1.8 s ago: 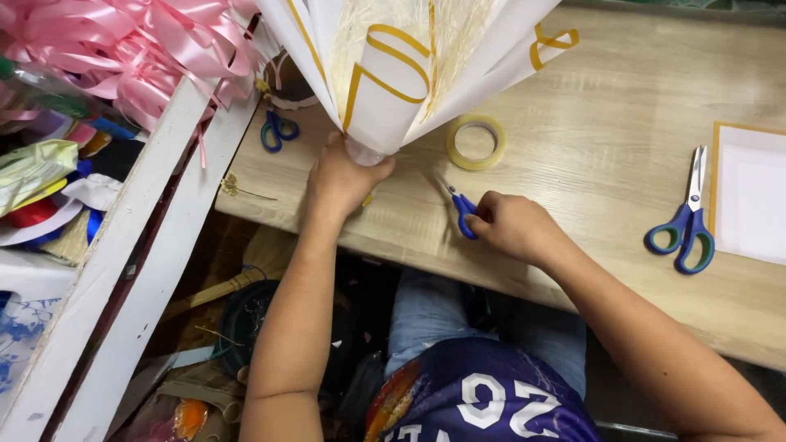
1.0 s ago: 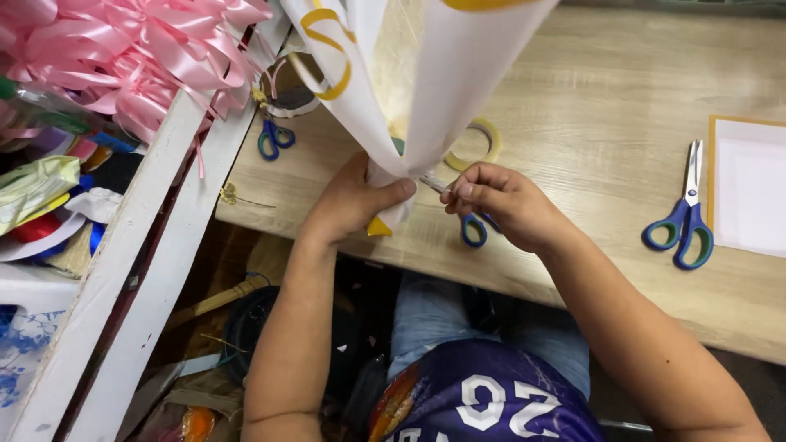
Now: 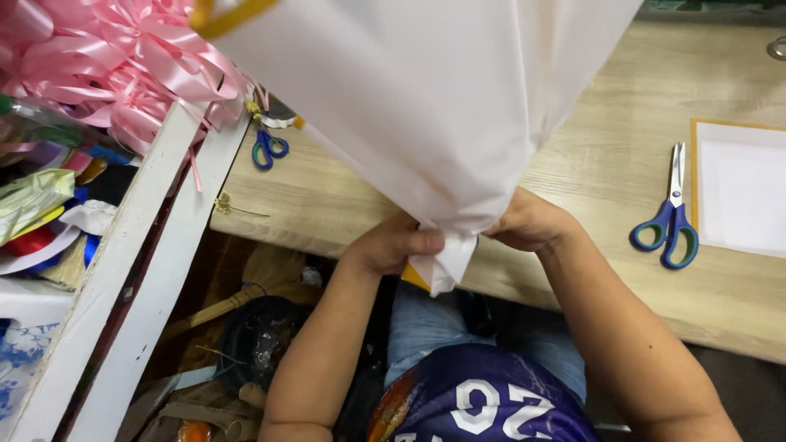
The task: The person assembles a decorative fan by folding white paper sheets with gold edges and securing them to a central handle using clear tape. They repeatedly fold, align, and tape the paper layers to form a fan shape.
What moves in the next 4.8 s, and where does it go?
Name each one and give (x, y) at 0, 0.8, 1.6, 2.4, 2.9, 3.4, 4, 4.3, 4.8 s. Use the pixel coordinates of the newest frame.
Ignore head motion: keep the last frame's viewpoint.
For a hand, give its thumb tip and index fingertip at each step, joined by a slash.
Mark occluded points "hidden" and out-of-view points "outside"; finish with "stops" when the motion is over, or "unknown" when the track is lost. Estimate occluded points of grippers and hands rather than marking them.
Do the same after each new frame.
white and gold paper fan bouquet: (442, 129) (476, 123) (444, 130) (368, 128) (360, 130) stops
gold-edged white paper sheet: (742, 187) (742, 187) (742, 187) (742, 187) (742, 187) (771, 194) (729, 164) (592, 174) (497, 210)
left hand: (445, 239)/(462, 196) (433, 196)/(408, 149) (400, 166)/(389, 148) (384, 206)/(339, 188) (673, 207)/(651, 177) (732, 168)/(725, 147) (686, 106)/(674, 85) (547, 140)/(545, 133) (576, 240)/(564, 231)
right hand: (466, 213)/(448, 187) (467, 201)/(452, 205) (462, 229)/(463, 247) (600, 292)/(584, 305) outside outside outside outside (543, 274)/(577, 216)

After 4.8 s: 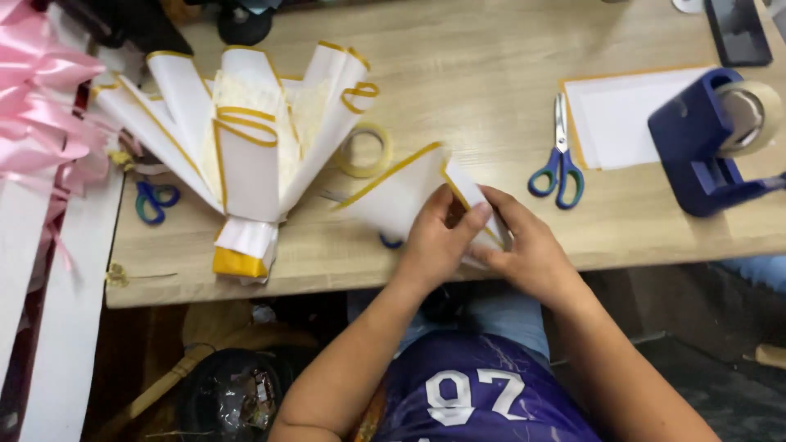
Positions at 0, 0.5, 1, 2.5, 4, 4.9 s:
gold-edged white paper sheet: (411, 196) (471, 212) (457, 221) (437, 251) (414, 256) (424, 251)
left hand: (484, 208)/(473, 201) (401, 248)/(356, 215) (395, 231)/(383, 211) (382, 236)/(384, 220) (355, 233)/(366, 253) (434, 253)/(428, 235)
right hand: (465, 248)/(480, 184) (535, 194)/(530, 189) (528, 206)/(517, 198) (479, 237)/(476, 227) (469, 240)/(461, 235) (433, 255)/(420, 252)

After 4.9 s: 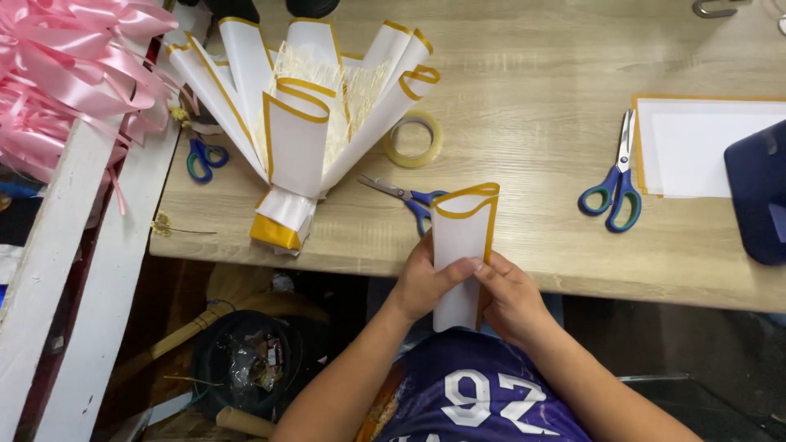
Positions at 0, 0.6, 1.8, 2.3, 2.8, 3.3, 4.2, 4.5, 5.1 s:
gold-edged white paper sheet: (462, 252) (473, 264) (477, 273) (472, 268) (474, 269) (474, 268) (473, 267) (465, 260) (481, 234)
left hand: (475, 257)/(471, 237) (469, 247)/(474, 242) (480, 258)/(477, 243) (472, 251)/(474, 245) (475, 254)/(475, 251) (475, 253)/(474, 255) (470, 251)/(471, 249) (467, 237)/(461, 243) (331, 205)/(332, 191)
right hand: (471, 258)/(457, 253) (532, 269)/(527, 237) (509, 231)/(514, 228) (505, 231)/(515, 224) (507, 230)/(514, 223) (508, 229)/(515, 225) (502, 236)/(513, 216) (472, 302)/(478, 264) (530, 269)/(529, 265)

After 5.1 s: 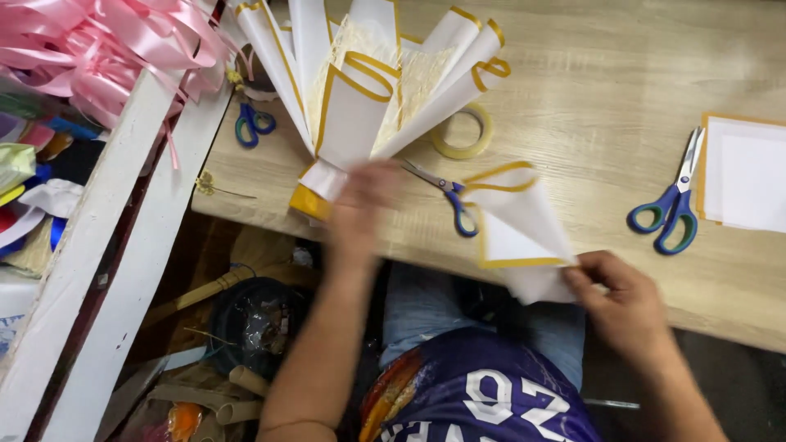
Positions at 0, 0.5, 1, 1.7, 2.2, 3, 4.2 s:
white and gold paper fan bouquet: (356, 98) (374, 107) (595, 146) (618, 132) (618, 132) (606, 131) (616, 135)
gold-edged white paper sheet: (522, 233) (715, 214) outside (584, 171) (555, 167) (562, 162) (588, 158)
left hand: (383, 182)/(384, 167) (345, 191)/(343, 187) (556, 239)/(521, 228) (566, 253)/(544, 191) (544, 215)/(529, 215) (547, 211)/(533, 215) (549, 207)/(540, 213)
right hand: (570, 276)/(568, 271) (732, 276)/(743, 280) outside (592, 219)/(599, 218) (581, 219)/(586, 219) (596, 220)/(606, 223) (601, 222)/(608, 226)

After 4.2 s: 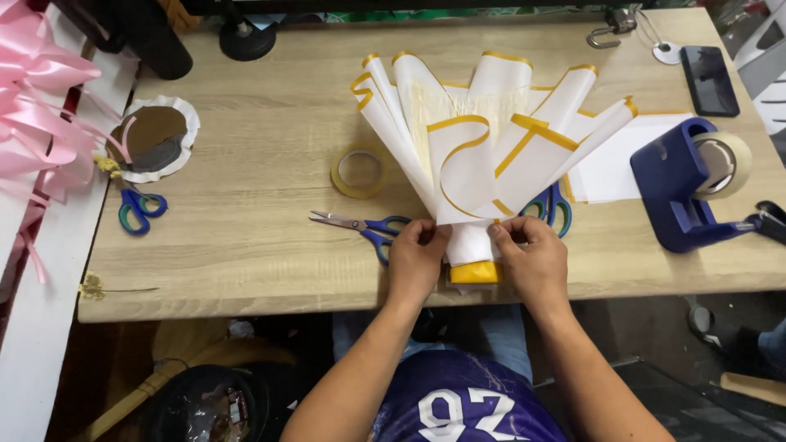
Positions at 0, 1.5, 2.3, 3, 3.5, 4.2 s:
white and gold paper fan bouquet: (479, 153) (471, 162) (502, 164) (513, 174) (499, 174) (487, 184)
gold-edged white paper sheet: (467, 176) (456, 189) (416, 244) (392, 263) (378, 256) (367, 257)
left hand: (447, 225)/(443, 232) (442, 229)/(442, 230) (434, 220)/(428, 216) (462, 240)/(456, 231) (465, 235)/(460, 230) (468, 235)/(458, 227)
right hand: (492, 228)/(500, 230) (500, 230)/(496, 234) (492, 245)/(509, 242) (483, 262)/(499, 229) (453, 278)/(482, 229) (448, 271)/(456, 238)

